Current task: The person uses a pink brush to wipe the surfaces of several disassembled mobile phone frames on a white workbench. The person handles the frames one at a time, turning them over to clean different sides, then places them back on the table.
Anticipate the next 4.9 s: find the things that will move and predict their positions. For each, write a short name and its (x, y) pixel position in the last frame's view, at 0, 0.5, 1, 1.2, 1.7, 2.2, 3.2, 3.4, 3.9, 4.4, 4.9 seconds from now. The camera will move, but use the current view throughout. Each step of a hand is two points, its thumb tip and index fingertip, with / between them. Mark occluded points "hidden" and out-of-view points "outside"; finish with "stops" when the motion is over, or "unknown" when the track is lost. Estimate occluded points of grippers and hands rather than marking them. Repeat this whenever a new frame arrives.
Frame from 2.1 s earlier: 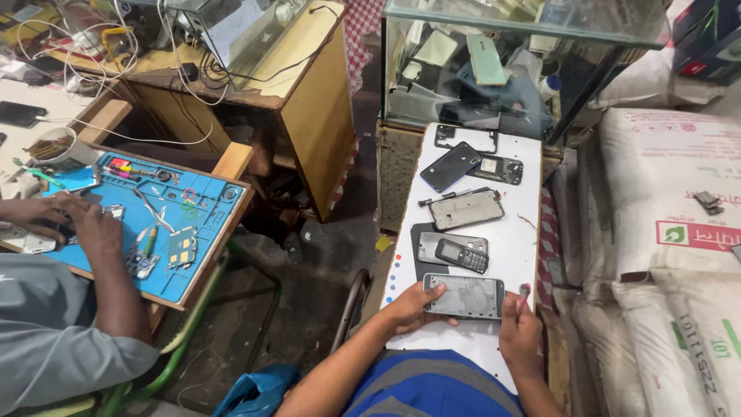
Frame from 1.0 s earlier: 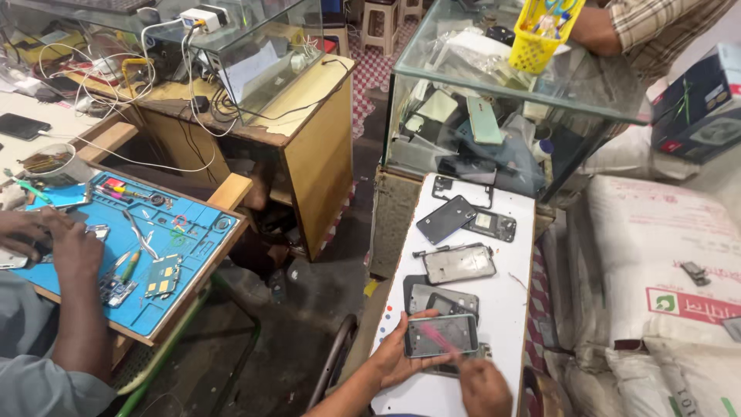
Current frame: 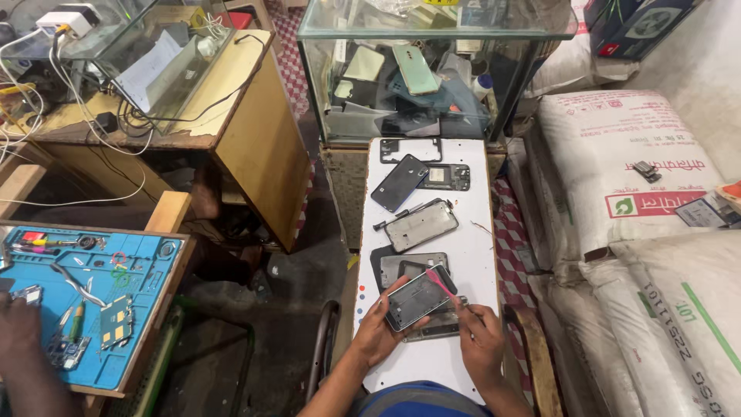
pink toothbrush: (449, 294) (433, 304) (440, 291) (439, 291) (433, 299) stops
right hand: (458, 316)/(456, 299) (454, 325)/(446, 314) (462, 312)/(454, 297) (461, 311)/(451, 294) (454, 317)/(446, 304) stops

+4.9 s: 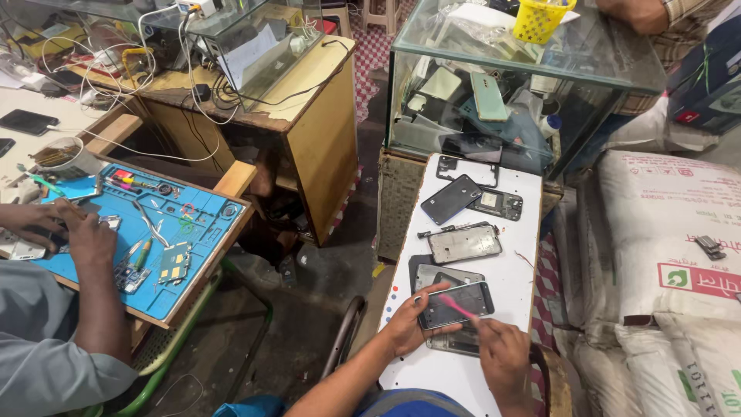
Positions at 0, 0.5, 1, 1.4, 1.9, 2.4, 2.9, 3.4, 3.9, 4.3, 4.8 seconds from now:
pink toothbrush: (465, 313) (479, 308) (474, 308) (479, 306) (461, 313) (467, 311) (481, 307) (460, 314) (476, 306) (474, 308) (469, 310)
right hand: (479, 332)/(476, 316) (490, 327)/(489, 314) (486, 330)/(482, 315) (490, 327)/(489, 317) (477, 329)/(471, 316) (482, 331)/(478, 318) (492, 326)/(491, 312) (476, 333)/(470, 319) (485, 325)/(485, 317) (482, 328)/(483, 318) (480, 332)/(480, 327)

